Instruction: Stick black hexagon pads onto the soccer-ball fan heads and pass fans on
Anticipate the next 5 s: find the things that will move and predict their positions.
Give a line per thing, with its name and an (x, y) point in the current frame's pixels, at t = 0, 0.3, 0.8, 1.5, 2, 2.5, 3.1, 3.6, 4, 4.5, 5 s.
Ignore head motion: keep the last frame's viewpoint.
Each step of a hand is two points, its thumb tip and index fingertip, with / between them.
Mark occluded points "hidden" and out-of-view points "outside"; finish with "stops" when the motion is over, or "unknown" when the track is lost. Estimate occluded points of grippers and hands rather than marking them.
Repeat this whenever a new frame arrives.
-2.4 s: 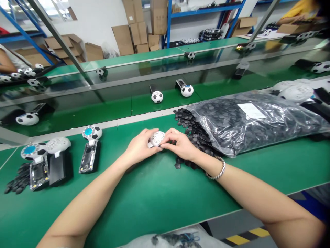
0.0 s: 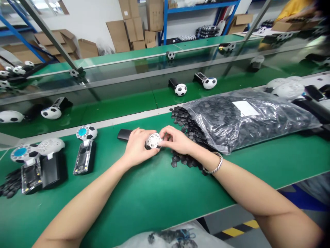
soccer-ball fan with black handle: (153, 141) (156, 143) (154, 145) (153, 143) (156, 145) (153, 141) (152, 142) (150, 143) (150, 142) (143, 87) (155, 88)
soccer-ball fan with black handle: (53, 111) (53, 111) (53, 111) (53, 111) (53, 111) (53, 111) (53, 111) (53, 111) (53, 111) (53, 111) (108, 83)
left hand: (160, 150)/(158, 134) (159, 155)/(161, 136) (154, 154)/(162, 140) (160, 153)/(163, 140) (161, 155)/(162, 142) (152, 152)/(156, 136) (152, 152)/(157, 137) (159, 151)/(159, 139) (158, 150)/(159, 139) (144, 94)/(140, 90) (117, 100)/(109, 90)
right hand: (161, 139)/(162, 136) (175, 124)/(175, 123) (180, 128)/(176, 128) (159, 149)/(161, 145) (165, 137)/(168, 134) (185, 128)/(182, 129) (164, 144)/(160, 145) (159, 147)/(158, 150) (157, 145)/(159, 142) (181, 131)/(180, 128) (185, 133)/(185, 132)

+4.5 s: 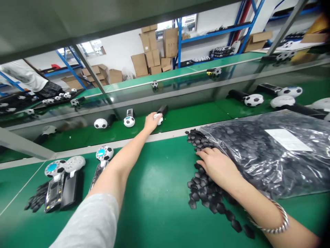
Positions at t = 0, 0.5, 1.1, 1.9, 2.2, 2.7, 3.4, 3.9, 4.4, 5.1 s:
soccer-ball fan with black handle: (160, 117) (247, 117) stops
soccer-ball fan with black handle: (129, 120) (129, 117) (176, 164) (173, 170) (173, 171) (175, 169) (176, 171) stops
left hand: (159, 115)/(156, 112) (134, 121)/(128, 112) (174, 147)/(175, 134) (172, 175)/(175, 150) (178, 174)/(175, 151) (178, 172)/(176, 153) (161, 165)/(178, 155) (160, 165)/(178, 155) (163, 172)/(177, 155) (179, 177)/(175, 154)
right hand: (200, 159)/(198, 155) (205, 161)/(204, 160) (211, 157)/(206, 157) (184, 167)/(182, 168) (180, 169)/(179, 170) (178, 168)/(177, 159) (197, 163)/(196, 164) (192, 172)/(192, 174) (186, 166)/(184, 168) (180, 171)/(181, 172)

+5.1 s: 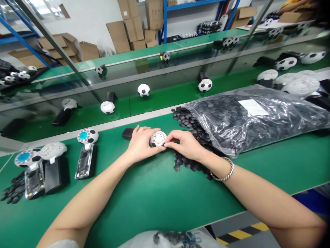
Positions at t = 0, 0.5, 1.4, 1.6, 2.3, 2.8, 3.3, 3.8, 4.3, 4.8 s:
soccer-ball fan with black handle: (157, 139) (158, 139) (158, 142) (155, 139) (155, 140) (155, 139) (149, 136) (156, 141) stops
left hand: (165, 149)/(161, 131) (165, 148)/(161, 131) (159, 151)/(166, 136) (156, 149)/(163, 134) (162, 149)/(164, 136) (159, 147)/(163, 137) (154, 145)/(155, 132) (159, 152)/(162, 138) (163, 150)/(162, 139) (164, 147)/(161, 139)
right hand: (166, 144)/(166, 145) (171, 132)/(173, 132) (175, 135)/(169, 135) (172, 137)/(167, 136) (164, 144)/(164, 146) (162, 140)/(164, 141) (168, 142)/(166, 141) (166, 143)/(161, 144) (164, 144)/(163, 146) (163, 144)/(167, 142)

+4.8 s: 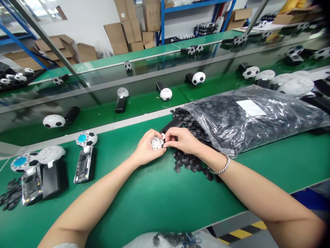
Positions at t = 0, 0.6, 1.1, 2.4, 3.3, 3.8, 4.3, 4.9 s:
soccer-ball fan with black handle: (157, 143) (158, 143) (158, 141) (222, 82) stops
soccer-ball fan with black handle: (165, 93) (165, 93) (165, 93) (150, 136) (146, 140) stops
soccer-ball fan with black handle: (56, 121) (56, 121) (56, 121) (56, 121) (107, 110) (102, 155) (88, 156) (88, 156)
soccer-ball fan with black handle: (122, 97) (122, 97) (122, 97) (122, 97) (122, 97) (122, 97) (122, 97) (154, 105)
left hand: (164, 149)/(161, 140) (164, 148)/(162, 140) (162, 147)/(160, 139) (148, 145)/(146, 128) (113, 117)/(110, 110) (114, 158)/(107, 143) (182, 96)/(175, 87) (143, 121)/(146, 117)
right hand: (164, 146)/(167, 143) (163, 145)/(163, 145) (162, 142)/(167, 143) (177, 132)/(176, 130) (182, 132)/(178, 132) (182, 133)/(178, 134) (181, 135)/(178, 136) (179, 135)/(175, 135)

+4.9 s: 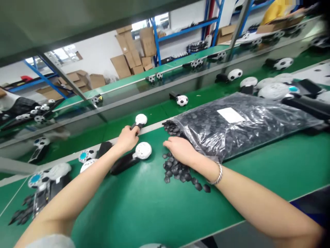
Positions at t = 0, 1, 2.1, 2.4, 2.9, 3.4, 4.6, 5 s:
soccer-ball fan with black handle: (140, 152) (153, 150) (153, 150) (153, 150) (152, 152) (153, 154) (155, 158) (154, 157)
soccer-ball fan with black handle: (140, 123) (109, 149) stops
left hand: (136, 136)/(139, 132) (145, 163)/(149, 141) (153, 160)/(150, 142) (153, 159)/(151, 143) (143, 158)/(151, 142) (144, 160)/(155, 145) (154, 169)/(158, 149) (151, 168)/(157, 150)
right hand: (168, 146)/(165, 147) (162, 151)/(158, 148) (153, 157)/(156, 158) (154, 156)/(157, 151) (165, 157)/(165, 157) (160, 157)/(158, 158) (173, 153)/(173, 150) (168, 153)/(169, 152)

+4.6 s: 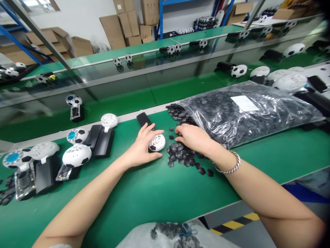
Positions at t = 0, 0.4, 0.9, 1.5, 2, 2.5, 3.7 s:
right hand: (177, 138)/(177, 135) (172, 138)/(172, 137) (174, 135)/(171, 136) (162, 145)/(159, 147) (161, 146)/(158, 149) (157, 146)/(159, 138) (161, 143)/(160, 144)

